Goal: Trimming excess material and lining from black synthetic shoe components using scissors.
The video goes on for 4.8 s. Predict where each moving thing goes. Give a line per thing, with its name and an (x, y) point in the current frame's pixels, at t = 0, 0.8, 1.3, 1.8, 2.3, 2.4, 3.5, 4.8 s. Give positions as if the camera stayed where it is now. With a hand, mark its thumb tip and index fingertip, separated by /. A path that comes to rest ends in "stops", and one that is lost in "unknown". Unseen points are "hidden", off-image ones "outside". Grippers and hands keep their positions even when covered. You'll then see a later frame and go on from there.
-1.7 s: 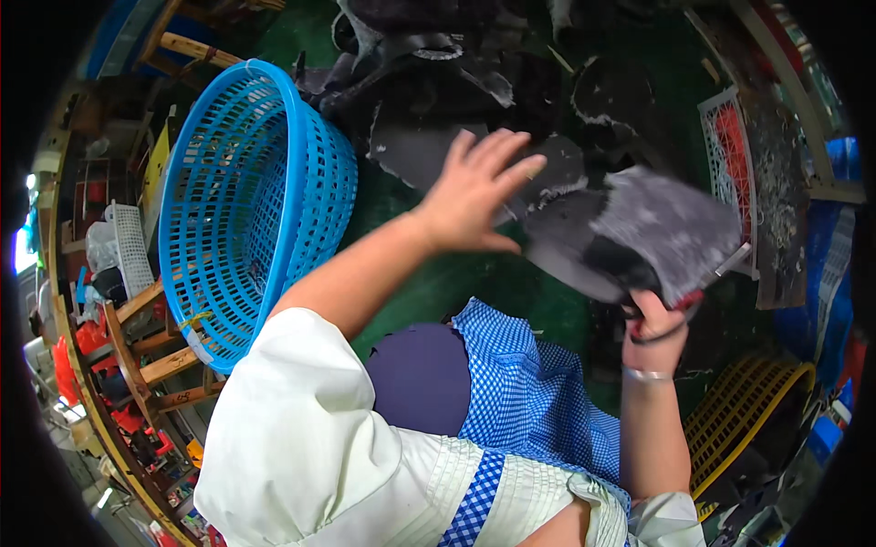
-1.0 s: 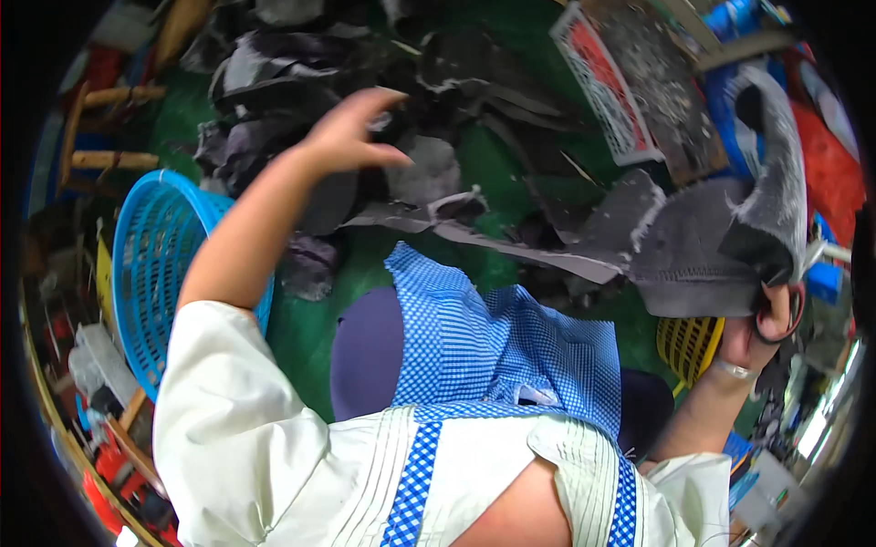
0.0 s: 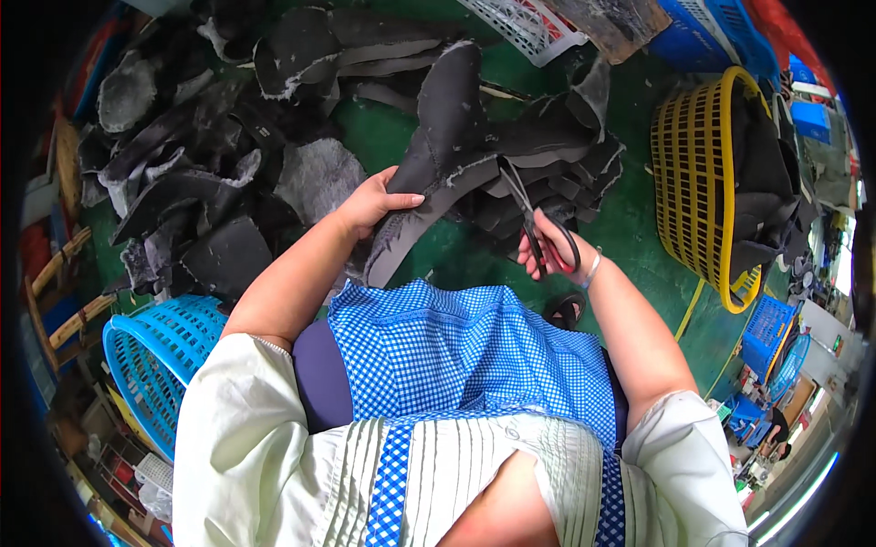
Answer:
red and black scissors: (531, 219) (493, 195) (672, 168) (563, 251) (513, 212) (498, 187) (634, 186) (507, 232)
black fur-lined shoe piece: (435, 150) (399, 149) (601, 122) (566, 169) (566, 169) (566, 169) hidden hidden
black fur-lined shoe piece: hidden hidden (469, 200) (469, 205) (454, 196) (425, 174) (558, 140) (526, 154)
black fur-lined shoe piece: hidden hidden hidden hidden hidden hidden (415, 242) (451, 219)
left hand: (422, 200)/(422, 178) (405, 191)/(407, 154) (430, 265)/(432, 208) (429, 238)/(419, 199) (432, 248)/(449, 223) (446, 238)/(462, 209) (397, 261)/(402, 218) (420, 233)/(415, 223)
right hand: (540, 209)/(524, 248) (480, 191)/(473, 220) (643, 141)/(644, 132) (565, 248)/(559, 283) (488, 214)/(479, 237) (463, 192)/(458, 203) (611, 158)/(605, 147) (493, 233)/(504, 268)

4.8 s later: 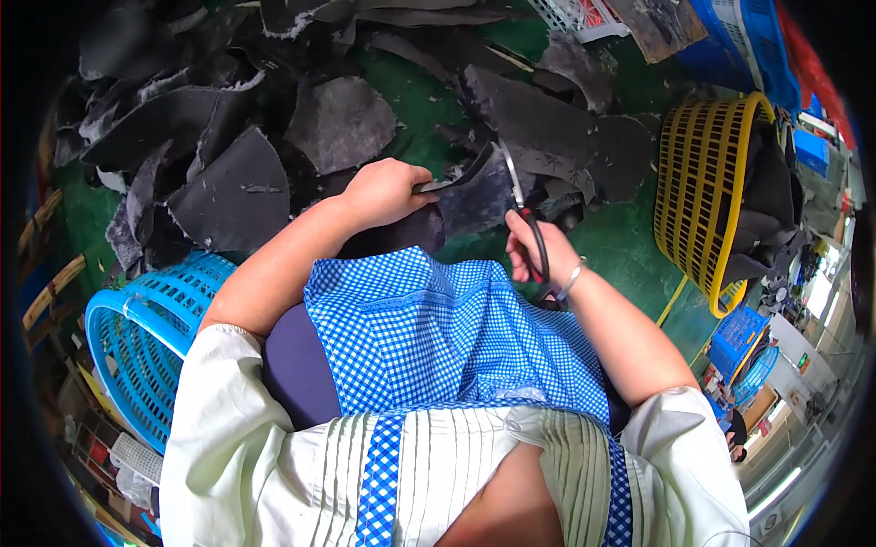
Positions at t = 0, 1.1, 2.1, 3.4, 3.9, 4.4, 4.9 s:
red and black scissors: (523, 212) (698, 117) (793, 191) (519, 191) (697, 178) (555, 225) (515, 174)
black fur-lined shoe piece: (465, 191) (579, 76) (635, 110) (582, 154) hidden hidden hidden
black fur-lined shoe piece: hidden (386, 166) (404, 200) (406, 142) (593, 126) (582, 146) (582, 146)
black fur-lined shoe piece: hidden hidden hidden hidden (444, 177) (449, 189) (455, 135)
left hand: (429, 202)/(422, 190) (247, 176)/(209, 139) (409, 173)/(420, 170) (402, 123)/(417, 115) (405, 210)/(417, 137) (411, 191)/(412, 175) (447, 223)/(440, 212)
right hand: (509, 211)/(513, 249) (656, 73)/(664, 80) (792, 154)/(787, 117) (498, 191)/(485, 209) (669, 142)/(672, 139) (560, 221)/(548, 261) (491, 179)/(481, 202)

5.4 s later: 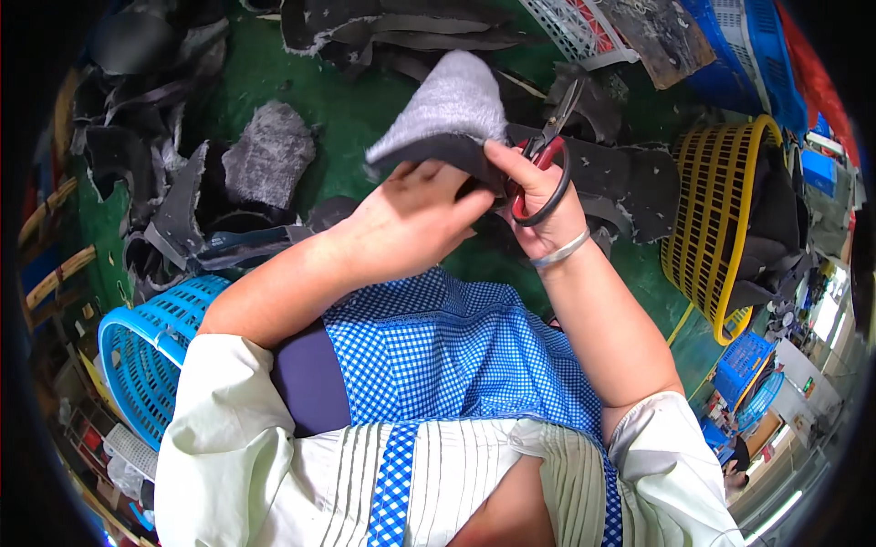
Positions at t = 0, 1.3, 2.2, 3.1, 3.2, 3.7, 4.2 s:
red and black scissors: (545, 148) (577, 249) (586, 140) (589, 274) (547, 284) (546, 227) (705, 216)
black fur-lined shoe piece: (445, 123) (545, 120) (545, 120) (545, 120) (545, 120) (545, 120) hidden
black fur-lined shoe piece: hidden (466, 185) (509, 96) (597, 185) (597, 185) (597, 185) hidden
black fur-lined shoe piece: hidden hidden hidden (481, 183) (483, 181) (502, 180) (620, 152)
left hand: (464, 227)/(478, 204) (420, 204)/(459, 174) (461, 216)/(484, 195) (451, 212)/(462, 202) (451, 214)/(461, 203) (468, 232)/(477, 209) (432, 217)/(442, 188)
right hand: (490, 150)/(489, 150) (584, 250)/(563, 287) (507, 148)/(506, 146) (588, 275)/(566, 295) (549, 286)/(530, 307) (532, 220)/(500, 244) (692, 178)/(698, 170)

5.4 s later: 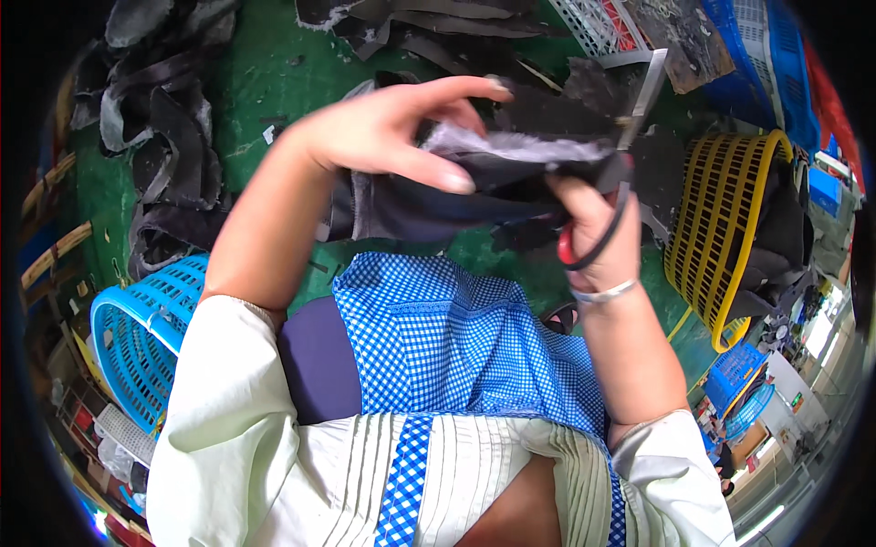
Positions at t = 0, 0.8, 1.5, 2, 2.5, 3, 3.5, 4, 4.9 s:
red and black scissors: (619, 161) (637, 267) (623, 205) (696, 110) (664, 138) (579, 51) (653, 206) (607, 263) (704, 163)
black fur-lined shoe piece: (500, 171) (592, 135) (592, 135) (592, 135) (592, 135) hidden hidden hidden hidden
black fur-lined shoe piece: hidden (476, 235) (408, 218) (450, 45) (420, 55) (506, 68) (592, 156) (624, 150) hidden
black fur-lined shoe piece: hidden hidden hidden hidden (427, 276) (383, 373) (492, 222) (524, 196) (537, 48)
left hand: (448, 192)/(490, 112) (516, 182)/(521, 152) (461, 86)/(474, 111) (489, 111)/(515, 119) (427, 181)/(443, 148) (436, 212)/(456, 192) (438, 163)/(443, 153) (423, 175)/(442, 164) (415, 187)/(415, 106)
right hand: (565, 176)/(563, 150) (639, 263)/(611, 285) (553, 215)/(573, 211) (607, 95)/(630, 86) (618, 118)/(622, 131) (535, 24)/(539, 26) (637, 180)/(645, 189) (606, 264)/(590, 285) (663, 117)/(663, 84)

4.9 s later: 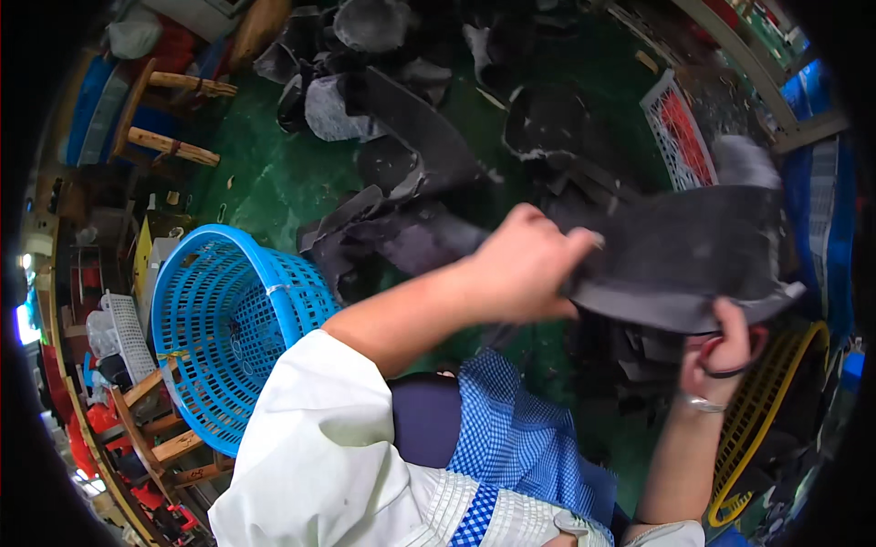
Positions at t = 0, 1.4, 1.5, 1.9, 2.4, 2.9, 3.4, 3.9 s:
red and black scissors: (742, 336) (732, 359) (785, 383) (710, 424) (647, 386) (641, 285) (830, 324) (838, 379)
black fur-lined shoe piece: (677, 257) (685, 288) (728, 303) (698, 330) (700, 332) (700, 332) (700, 332) hidden
black fur-lined shoe piece: hidden (541, 238) (590, 246) (624, 276) (610, 274) (595, 269) (671, 234) (746, 321)
left hand: (565, 308)/(588, 256) (619, 352)/(656, 300) (583, 308)/(603, 265) (603, 325)/(604, 315) (593, 330)/(595, 322) (575, 305)/(595, 280) (455, 176)/(438, 116) (588, 352)/(612, 298)
right hand: (725, 304)/(731, 281) (716, 327)/(725, 304) (772, 343)/(774, 327) (726, 400)/(711, 410) (637, 381)/(625, 408) (635, 310)/(648, 308) (818, 281)/(819, 275) (834, 345)/(836, 339)

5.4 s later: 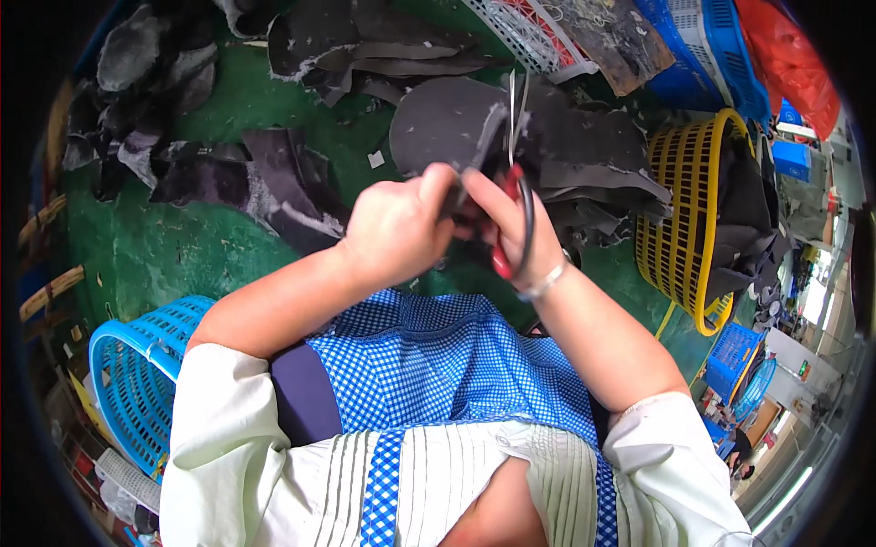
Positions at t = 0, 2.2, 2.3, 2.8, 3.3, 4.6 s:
red and black scissors: (513, 181) (758, 201) (762, 201) (694, 269) (587, 257) (607, 258)
black fur-lined shoe piece: hidden (608, 61) (610, 80) (620, 177) (620, 177) hidden
black fur-lined shoe piece: hidden (252, 84) (380, 93) (482, 230) (486, 239) (579, 135)
left hand: (437, 216)/(449, 176) (405, 139)/(396, 38) (370, 141)/(361, 93) (513, 196)/(508, 176) (511, 206)/(511, 183) (473, 192)/(466, 171)
right hand: (479, 172)/(469, 185) (728, 149)/(728, 127) (747, 157)/(745, 144) (703, 252)/(676, 266) (591, 251)/(571, 294) (619, 256)/(581, 284)

